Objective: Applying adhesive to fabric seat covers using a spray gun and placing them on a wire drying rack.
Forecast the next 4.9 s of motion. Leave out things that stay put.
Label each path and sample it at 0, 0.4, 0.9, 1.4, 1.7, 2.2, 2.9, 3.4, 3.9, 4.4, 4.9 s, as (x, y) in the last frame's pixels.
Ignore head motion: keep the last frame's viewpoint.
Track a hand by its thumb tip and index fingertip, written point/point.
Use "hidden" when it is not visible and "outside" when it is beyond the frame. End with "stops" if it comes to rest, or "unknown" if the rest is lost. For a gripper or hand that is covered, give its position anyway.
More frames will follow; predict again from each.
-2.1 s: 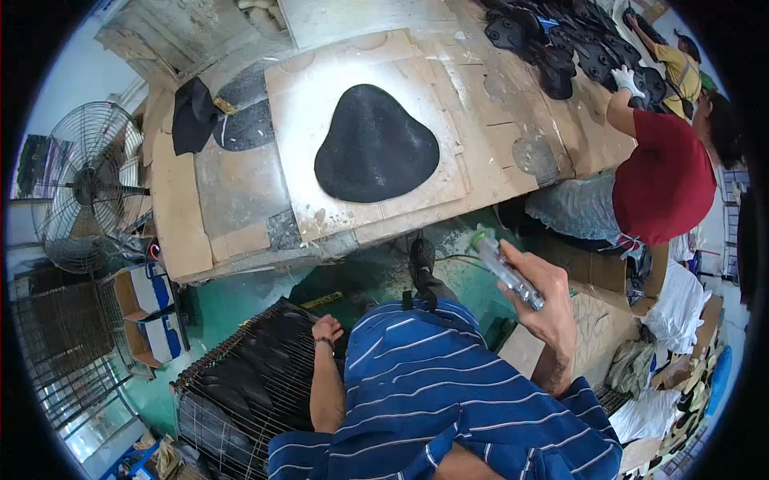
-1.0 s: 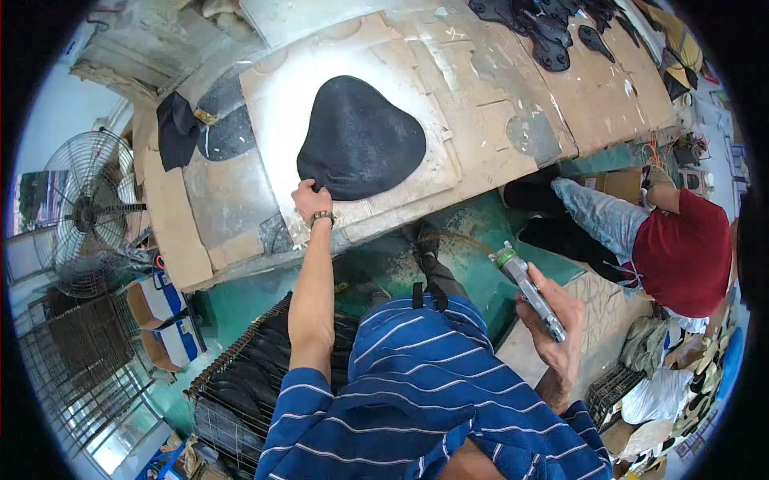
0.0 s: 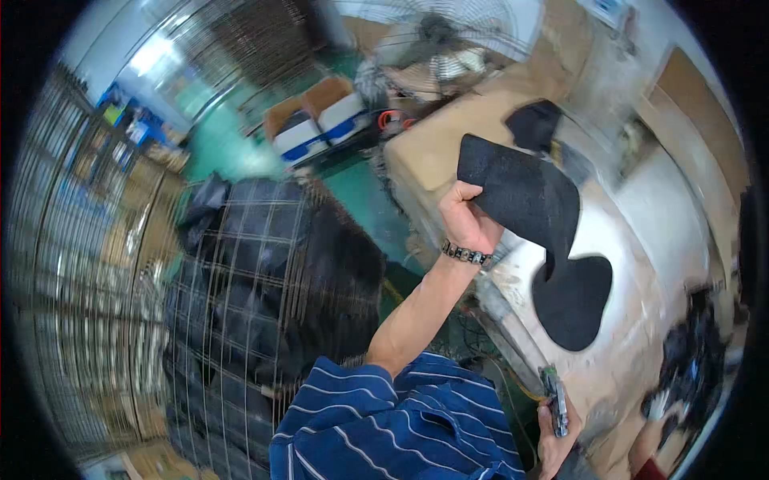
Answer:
metal spray gun with green nozzle: (554, 400) (518, 353) (477, 333) (504, 348) (547, 383) (568, 386) (544, 407) (577, 377) (561, 393) (548, 421) (536, 424)
black fabric seat cover: (526, 198) (189, 171) (162, 308) hidden hidden hidden hidden hidden hidden hidden hidden
left hand: (474, 186)/(485, 162) (164, 173)/(157, 156) (164, 347)/(166, 347) (179, 271)/(168, 280) (346, 197)/(343, 180) (382, 291)/(383, 292) (393, 280)/(397, 280) (383, 296)/(389, 299) (398, 291)/(403, 292) (420, 289)/(423, 289) (510, 261)/(512, 250)
right hand: (544, 406)/(555, 388) (508, 364)/(512, 340) (471, 346)/(473, 328) (494, 361)/(512, 333) (533, 390)/(559, 373) (554, 392)/(581, 377) (532, 414)/(556, 397) (565, 382)/(589, 369) (549, 397)/(578, 382) (531, 430)/(561, 410) (521, 431)/(551, 413)

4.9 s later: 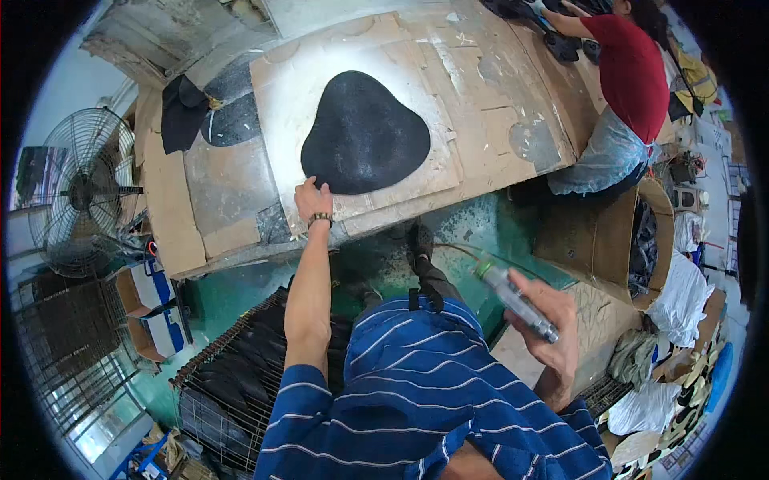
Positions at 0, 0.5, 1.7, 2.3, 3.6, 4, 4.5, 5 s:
metal spray gun with green nozzle: (515, 300) (521, 279) (387, 307) (349, 325) (492, 293) (502, 277) (491, 289) (491, 223)
black fabric seat cover: (363, 138) (358, 135) outside outside hidden hidden hidden hidden
left hand: (324, 187)/(314, 180) (316, 170)/(314, 171) outside outside (331, 323)/(328, 319) (339, 334)/(339, 328) (331, 319)/(330, 315) (339, 327)/(338, 320)
right hand: (513, 319)/(513, 275) (513, 298)/(518, 256) (399, 323)/(373, 297) (367, 334)/(338, 317) (494, 309)/(494, 268) (504, 294)/(502, 249) (490, 307)/(487, 267) (487, 243)/(492, 202)

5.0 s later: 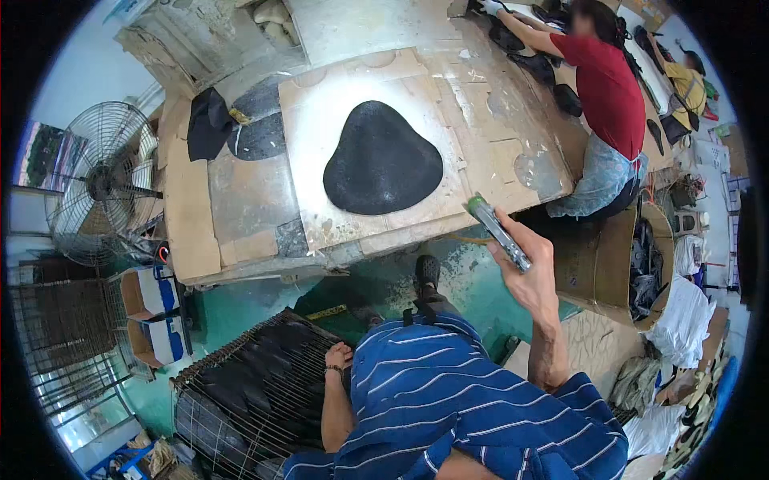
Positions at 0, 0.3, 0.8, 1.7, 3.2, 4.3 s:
metal spray gun with green nozzle: (497, 232) (507, 258) (527, 288) (523, 282) (401, 367) (396, 371)
black fabric seat cover: (381, 163) (381, 163) (381, 163) (386, 155) outside hidden
left hand: (345, 346)/(344, 340) (343, 342)/(342, 336) (343, 314)/(342, 308) (337, 196)/(334, 195) outside outside
right hand: (494, 250)/(499, 214) (502, 278)/(504, 236) (518, 310)/(523, 270) (516, 296)/(521, 259) (418, 373)/(390, 367) (413, 373)/(384, 364)

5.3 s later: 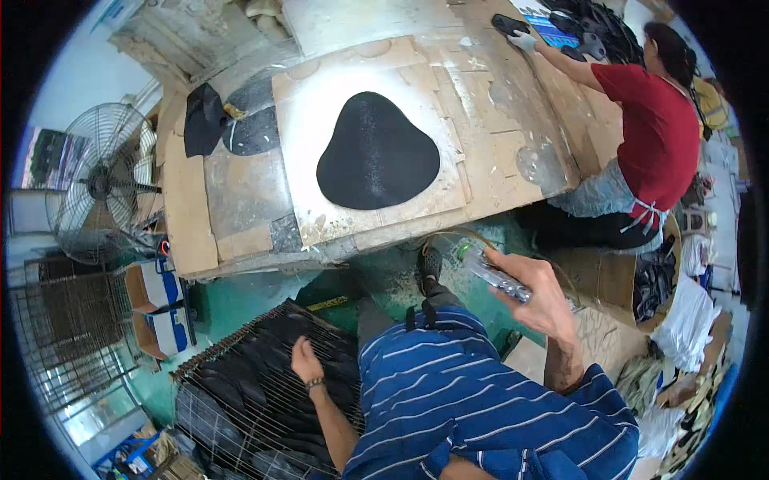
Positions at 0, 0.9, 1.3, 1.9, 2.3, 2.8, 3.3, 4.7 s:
metal spray gun with green nozzle: (493, 271) (460, 262) (481, 233) (491, 302) (505, 292) (525, 284) (493, 242) (446, 293)
black fabric seat cover: (376, 157) (376, 157) (376, 157) (376, 157) (376, 157) (375, 151) (313, 150) outside
left hand: (303, 344)/(301, 340) (320, 317)/(322, 315) (329, 335)/(334, 332) (324, 264)/(322, 260) (333, 201)/(324, 195) (329, 181)/(330, 175) (240, 219)/(229, 173) outside
right hand: (499, 287)/(493, 246) (460, 283)/(454, 236) (479, 253)/(482, 209) (505, 315)/(494, 269) (494, 318)/(500, 271) (514, 298)/(523, 259) (494, 262)/(483, 226) (471, 292)/(432, 294)

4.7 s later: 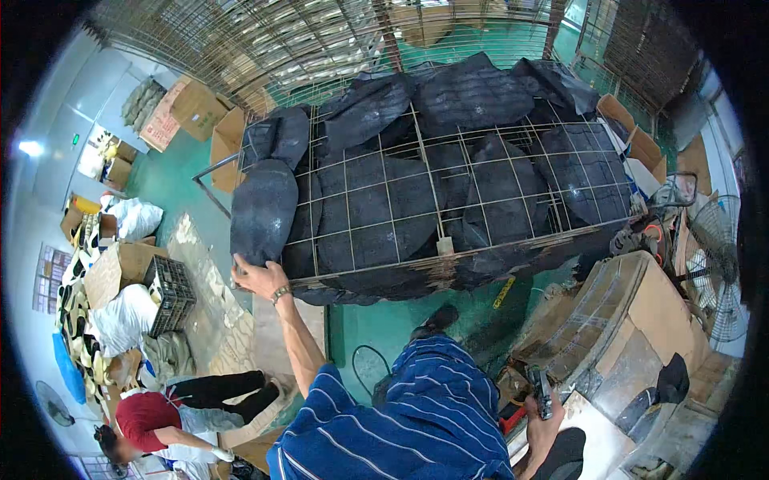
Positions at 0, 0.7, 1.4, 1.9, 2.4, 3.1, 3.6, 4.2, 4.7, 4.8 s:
metal spray gun with green nozzle: (541, 392) (532, 399) (516, 429) (526, 418) (514, 414) (523, 432) (521, 414) (509, 424) (500, 427) (498, 429)
black fabric seat cover: (562, 456) (562, 456) (562, 456) (562, 456) (562, 456) (562, 456) (562, 456) (562, 456) (593, 428) (595, 420)
left hand: (262, 263)/(234, 257) (511, 223)/(512, 208) (509, 268)/(506, 266) (519, 267)/(519, 270) (513, 260)/(511, 264) (518, 265)/(517, 268) (526, 280)/(524, 282) (571, 346)/(578, 345) (574, 344)/(584, 337) (573, 352)/(578, 346)
right hand: (531, 404)/(545, 385) (524, 401)/(541, 400) (505, 423)/(524, 435) (516, 414)/(534, 427) (508, 407)/(523, 420) (519, 422)/(529, 439) (509, 409)/(532, 424) (503, 410)/(518, 430) (492, 417)/(512, 435) (491, 419)/(508, 438)

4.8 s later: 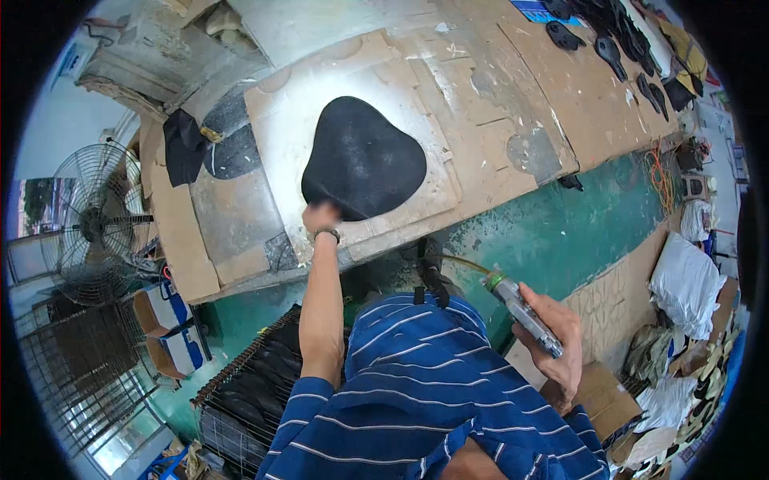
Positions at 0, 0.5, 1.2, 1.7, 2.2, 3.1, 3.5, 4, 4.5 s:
metal spray gun with green nozzle: (524, 313) (499, 277) (472, 271) (438, 304) (473, 288) (486, 306) (485, 300) (469, 327) (489, 268)
black fabric seat cover: (363, 162) (251, 173) outside outside outside hidden hidden hidden hidden
left hand: (329, 201)/(318, 199) (244, 200)/(235, 167) outside outside outside (355, 341)/(359, 340) (342, 331)/(344, 327) (341, 324)/(344, 321) (340, 324)/(342, 321)
right hand: (519, 332)/(522, 287) (500, 294)/(493, 259) (489, 281)/(456, 272) (458, 308)/(425, 300) (484, 304)/(456, 286) (482, 325)/(484, 287) (483, 320)/(481, 281) (473, 344)/(463, 305) (482, 285)/(488, 244)

